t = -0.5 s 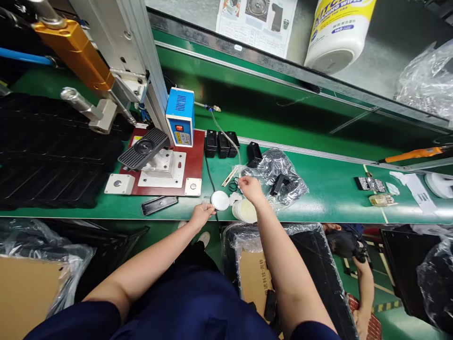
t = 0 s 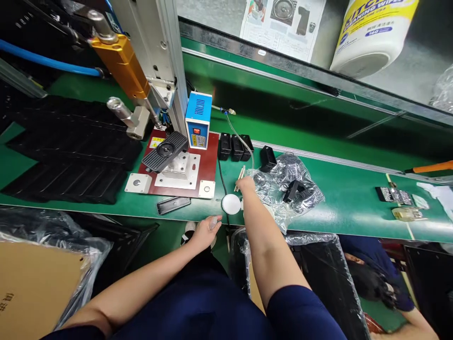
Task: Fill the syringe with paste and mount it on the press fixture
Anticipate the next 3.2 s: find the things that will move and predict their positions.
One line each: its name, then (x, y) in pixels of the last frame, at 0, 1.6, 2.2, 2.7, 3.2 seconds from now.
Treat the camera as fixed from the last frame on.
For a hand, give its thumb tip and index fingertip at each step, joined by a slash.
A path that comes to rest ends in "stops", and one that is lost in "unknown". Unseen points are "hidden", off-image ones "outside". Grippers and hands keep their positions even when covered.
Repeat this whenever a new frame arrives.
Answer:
clear plastic syringe: (214, 222) (280, 289) (269, 278) (260, 258) (243, 213)
cream utility knife: hidden (320, 258) (301, 248) (291, 236) (254, 209)
left hand: (222, 223)/(223, 218) (312, 287)/(307, 262) (295, 288)/(300, 265) (291, 263)/(297, 248) (263, 206)/(267, 198)

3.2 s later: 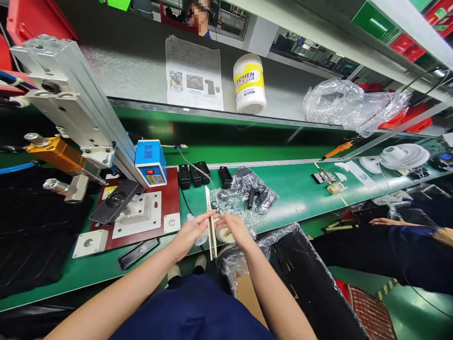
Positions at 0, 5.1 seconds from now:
clear plastic syringe: (197, 231) outside
cream utility knife: (211, 225) outside
left hand: (209, 220)/(217, 211) outside

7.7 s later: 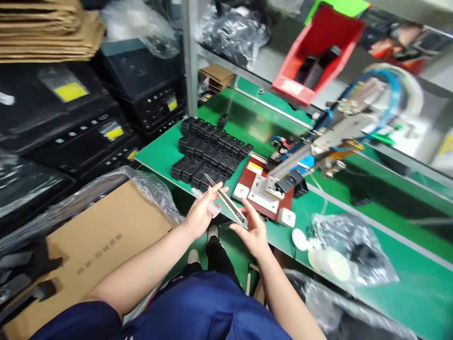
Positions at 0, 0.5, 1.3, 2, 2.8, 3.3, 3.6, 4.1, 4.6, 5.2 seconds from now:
clear plastic syringe: (205, 201) (286, 253) (297, 264) (303, 258) (325, 271) (317, 270) (315, 270) (320, 271) (325, 271) (342, 271)
cream utility knife: (228, 201) (370, 307) outside outside (436, 322) (390, 276) (386, 269) (387, 274) (378, 278) outside
left hand: (210, 186)/(222, 184) (285, 234)/(303, 252) (311, 258)/(299, 266) (320, 273)/(313, 257) (336, 280)/(325, 268) (326, 284)/(318, 271) (324, 283)/(318, 274) (328, 283)/(320, 276) (334, 282)/(323, 274) (346, 279)/(341, 271)
right hand: (233, 224)/(239, 201) (390, 335)/(377, 312) outside outside/(409, 334) (425, 319)/(418, 311) (385, 282)/(383, 280) (383, 274)/(384, 273) (383, 274)/(378, 272) (376, 276)/(374, 276) outside

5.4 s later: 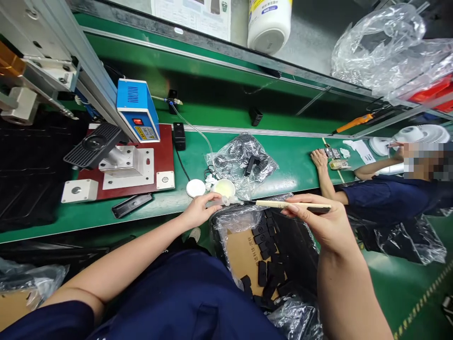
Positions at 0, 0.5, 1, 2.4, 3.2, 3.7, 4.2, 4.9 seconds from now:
cream utility knife: (287, 205) (281, 205) (270, 204) (273, 211) (283, 212) (280, 200) (264, 204) (249, 205)
right hand: (289, 207)/(289, 200) (282, 207)/(280, 201) (267, 205)/(266, 201) (271, 215)/(264, 211) (280, 217)/(275, 211) (275, 200)/(275, 199) (259, 208)/(253, 206) (245, 209)/(239, 207)

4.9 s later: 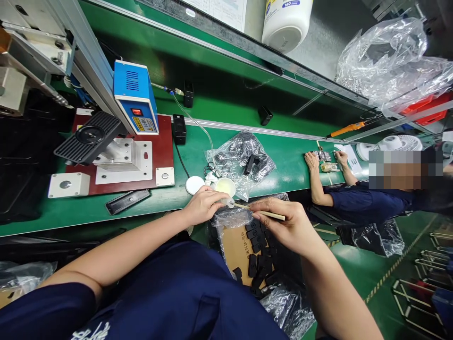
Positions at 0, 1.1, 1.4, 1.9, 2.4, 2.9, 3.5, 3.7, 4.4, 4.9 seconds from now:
clear plastic syringe: (229, 202) (207, 208) (217, 214) (218, 214) (214, 213) (218, 194) (223, 197) (222, 197) (223, 202) (225, 202)
cream utility knife: (260, 212) (257, 196) (247, 192) (248, 195) (248, 199) (284, 220) (273, 223) (272, 223) (267, 210) (266, 212)
left hand: (224, 203)/(229, 198) (206, 209)/(209, 206) (216, 217)/(219, 214) (220, 218)/(221, 215) (215, 216)/(217, 212) (217, 197)/(218, 192) (221, 201)/(222, 195) (219, 201)/(221, 195) (218, 204)/(223, 198) (220, 205)/(226, 200)
right hand: (256, 215)/(249, 212) (255, 197)/(256, 196) (244, 188)/(245, 193) (243, 189)/(245, 196) (251, 195)/(250, 199) (286, 215)/(286, 214) (271, 222)/(270, 219) (270, 224)/(269, 219) (260, 208)/(260, 210) (256, 211)/(255, 212)

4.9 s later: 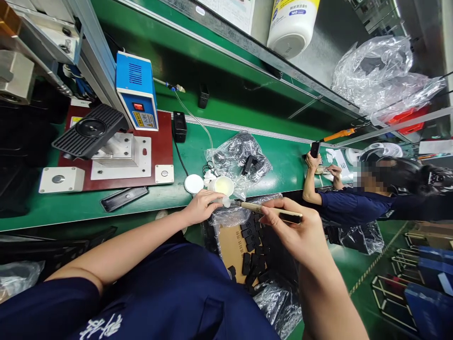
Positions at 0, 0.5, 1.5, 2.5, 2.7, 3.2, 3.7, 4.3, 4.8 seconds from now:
clear plastic syringe: (225, 201) (227, 204) (228, 207) (230, 205) (230, 207) (229, 209) (232, 211) (232, 208) (233, 213)
cream utility knife: (269, 211) (264, 204) (267, 225) (290, 229) (289, 226) (282, 217) (279, 216) (263, 210) (264, 218)
left hand: (221, 204)/(226, 199) (222, 205)/(228, 201) (223, 207)/(231, 203) (225, 208)/(230, 203) (226, 210)/(231, 205) (230, 213)/(234, 206) stops
right hand: (260, 210)/(258, 210) (268, 205)/(264, 204) (267, 231)/(265, 230) (291, 226)/(288, 226) (289, 222)/(286, 222) (285, 215)/(280, 220) (281, 212)/(276, 219) (266, 210)/(265, 214) (271, 214)/(269, 218)

